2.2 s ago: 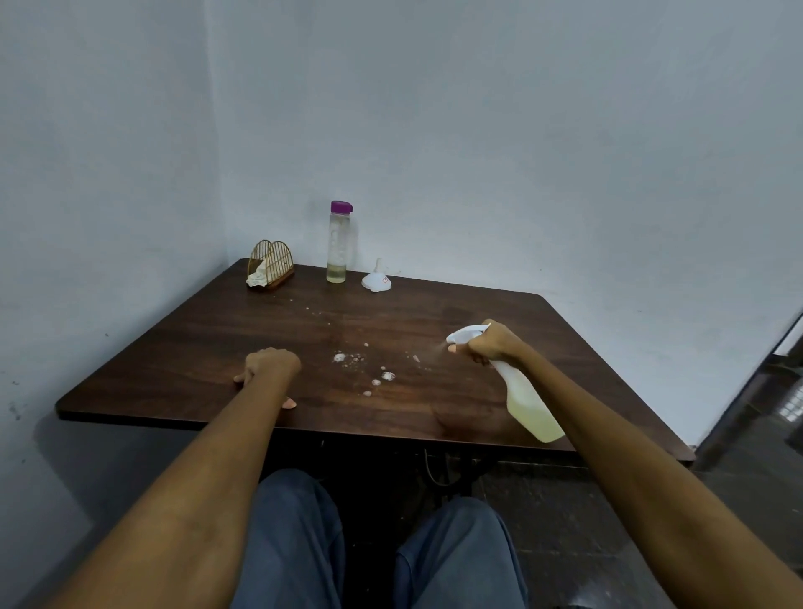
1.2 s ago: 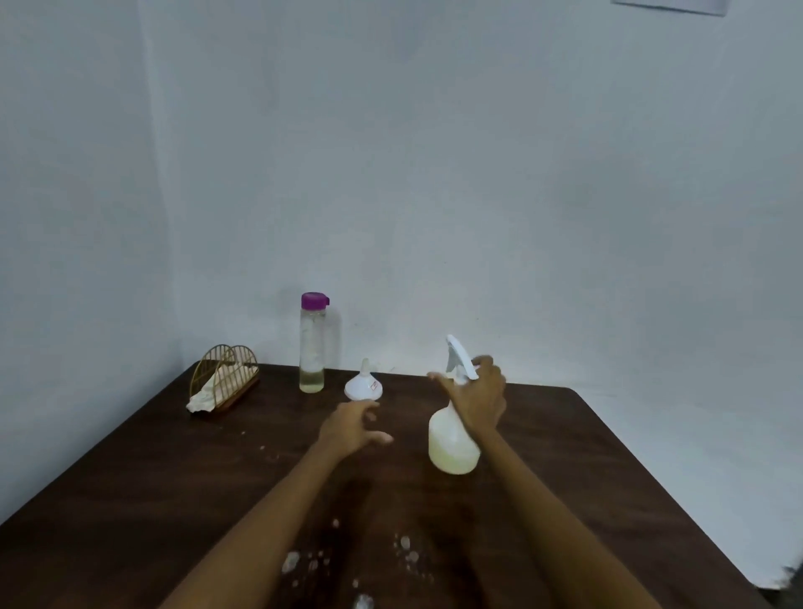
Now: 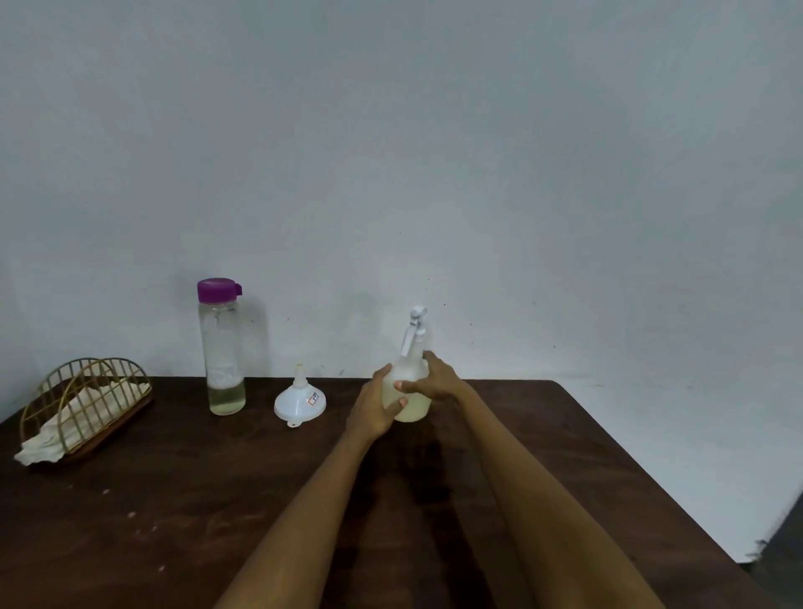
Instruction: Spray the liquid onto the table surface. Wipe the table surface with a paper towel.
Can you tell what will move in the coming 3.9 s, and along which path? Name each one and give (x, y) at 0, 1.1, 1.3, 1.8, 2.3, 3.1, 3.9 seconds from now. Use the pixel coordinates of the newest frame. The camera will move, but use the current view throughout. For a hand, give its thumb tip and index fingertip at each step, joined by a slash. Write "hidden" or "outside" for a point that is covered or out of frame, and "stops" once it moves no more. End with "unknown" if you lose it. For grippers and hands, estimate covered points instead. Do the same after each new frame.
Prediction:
white paper towel: hidden hidden hidden hidden (13, 407) outside outside
left hand: (409, 398)/(387, 366) (182, 475)/(179, 450) (19, 568)/(7, 515) outside outside outside outside
right hand: (394, 381)/(418, 358) (294, 427)/(308, 437) (180, 449)/(190, 451) (38, 421)/(47, 401) (25, 363)/(27, 361) outside outside

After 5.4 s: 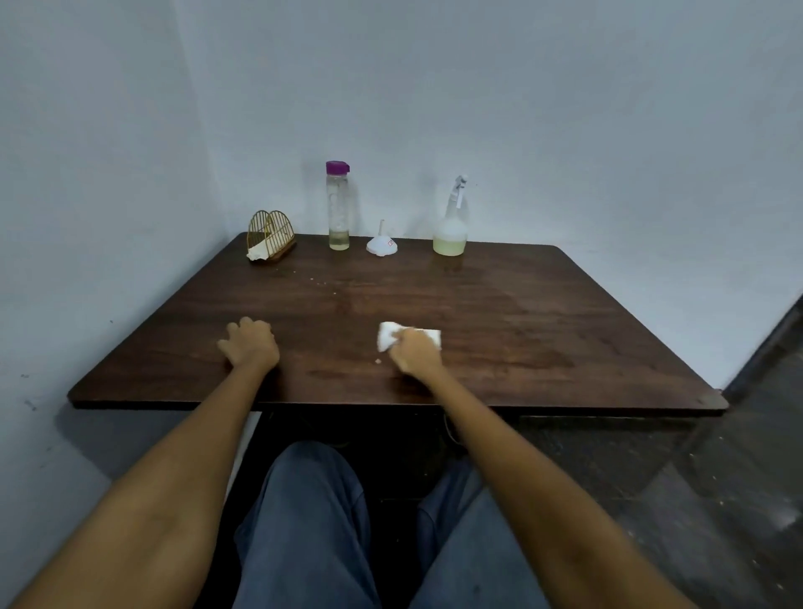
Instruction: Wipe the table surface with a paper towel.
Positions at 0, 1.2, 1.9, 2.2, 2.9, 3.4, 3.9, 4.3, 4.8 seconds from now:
white paper towel: (408, 337) (420, 297) (446, 281) (401, 278) (469, 315) (291, 358) (531, 342) (354, 357) (512, 357)
left hand: (265, 338)/(264, 333) (230, 295)/(200, 285) (236, 273)/(201, 272) (236, 271)/(202, 271) (269, 280)/(242, 280) (241, 308)/(211, 313) (295, 300)/(266, 298) (310, 306)/(285, 304) (469, 321)/(461, 314)
right hand: (397, 340)/(394, 338) (395, 298)/(403, 298) (437, 287)/(435, 286) (382, 283)/(389, 283) (459, 321)/(454, 319) (286, 383)/(272, 370) (503, 339)/(502, 337) (361, 368)/(344, 358) (537, 359)/(517, 350)

